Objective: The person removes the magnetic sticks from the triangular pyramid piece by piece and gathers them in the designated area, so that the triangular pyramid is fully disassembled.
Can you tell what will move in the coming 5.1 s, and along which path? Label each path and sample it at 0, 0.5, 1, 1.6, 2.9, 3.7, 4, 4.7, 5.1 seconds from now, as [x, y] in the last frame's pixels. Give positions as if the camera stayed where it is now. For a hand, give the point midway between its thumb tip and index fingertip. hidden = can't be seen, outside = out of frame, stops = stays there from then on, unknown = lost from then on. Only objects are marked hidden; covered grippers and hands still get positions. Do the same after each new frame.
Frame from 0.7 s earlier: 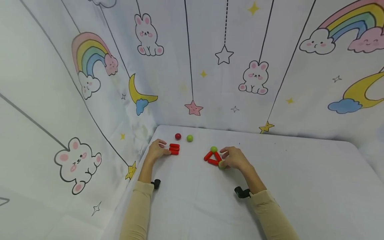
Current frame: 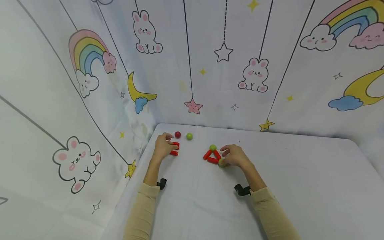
red magnetic stick: [212, 161] [212, 161] [212, 161] [214, 161] [213, 161] [195, 154] [187, 151] [176, 152] [173, 155]
left hand: [176, 142] [193, 145] [206, 154] [212, 155] [210, 155] [191, 148] [183, 146] [170, 146] [167, 149]

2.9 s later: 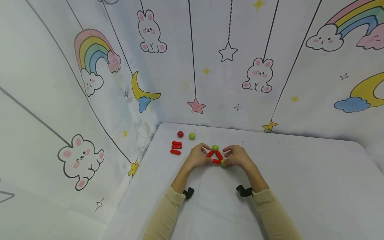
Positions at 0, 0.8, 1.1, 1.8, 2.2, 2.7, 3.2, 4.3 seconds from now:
red magnetic stick: [216, 161] [198, 154] [190, 151] [178, 152] [175, 155] stops
left hand: [213, 155] [194, 148] [186, 146] [173, 146] [170, 149] [168, 149] [179, 145] [209, 156]
right hand: [224, 158] [224, 158] [224, 157] [224, 158] [224, 158] [223, 159] [222, 151] [216, 147]

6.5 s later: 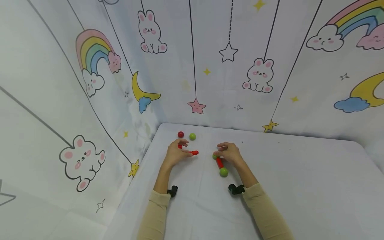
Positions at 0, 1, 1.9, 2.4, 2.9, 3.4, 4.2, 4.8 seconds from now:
red magnetic stick: [194, 153] [175, 156] stops
red magnetic stick: [220, 163] [219, 164] [216, 164] [216, 162] stops
green magnetic ball: [224, 172] [222, 174] [208, 168] [206, 163] [205, 163] [204, 162] [205, 162] [200, 148]
green magnetic ball: [215, 156] [216, 157] [224, 160] [225, 161] [224, 162] [222, 164] hidden hidden
left hand: [190, 149] [171, 150] [170, 152] [172, 148] [188, 150] [203, 158] [207, 157] [201, 145]
right hand: [217, 150] [218, 151] [225, 151] [222, 152] [216, 154] [212, 156] stops

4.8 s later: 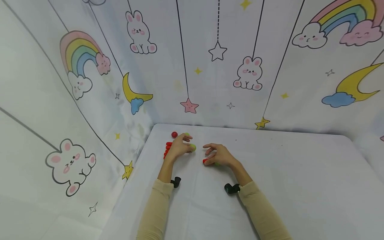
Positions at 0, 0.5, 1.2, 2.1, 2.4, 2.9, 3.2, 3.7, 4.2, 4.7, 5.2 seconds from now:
green magnetic ball: [193, 147] [194, 139] [197, 137] stops
left hand: [194, 144] [195, 135] [198, 134] [200, 134] [200, 135] [196, 137] [198, 147] [201, 155] [201, 158] [200, 156] [197, 155]
right hand: [205, 156] [205, 156] [205, 157] [210, 156] [215, 154] [214, 156] [213, 156] stops

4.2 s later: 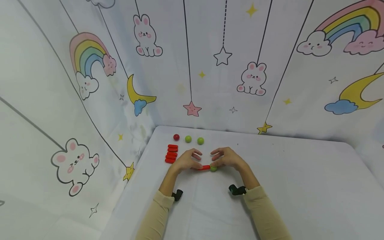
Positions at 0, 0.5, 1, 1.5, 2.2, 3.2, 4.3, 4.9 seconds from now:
red magnetic stick: [205, 167] [205, 167] [202, 166] [186, 163] [171, 164] stops
green magnetic ball: [214, 168] [213, 168] [213, 167] [213, 168] [212, 168] [212, 169] [214, 154] [212, 143]
left hand: [203, 161] [202, 160] [199, 158] [182, 156] [167, 158] [166, 160] [171, 151] [172, 153]
right hand: [213, 160] [213, 160] [213, 160] [213, 161] [213, 161] [212, 162] [214, 150] [211, 141]

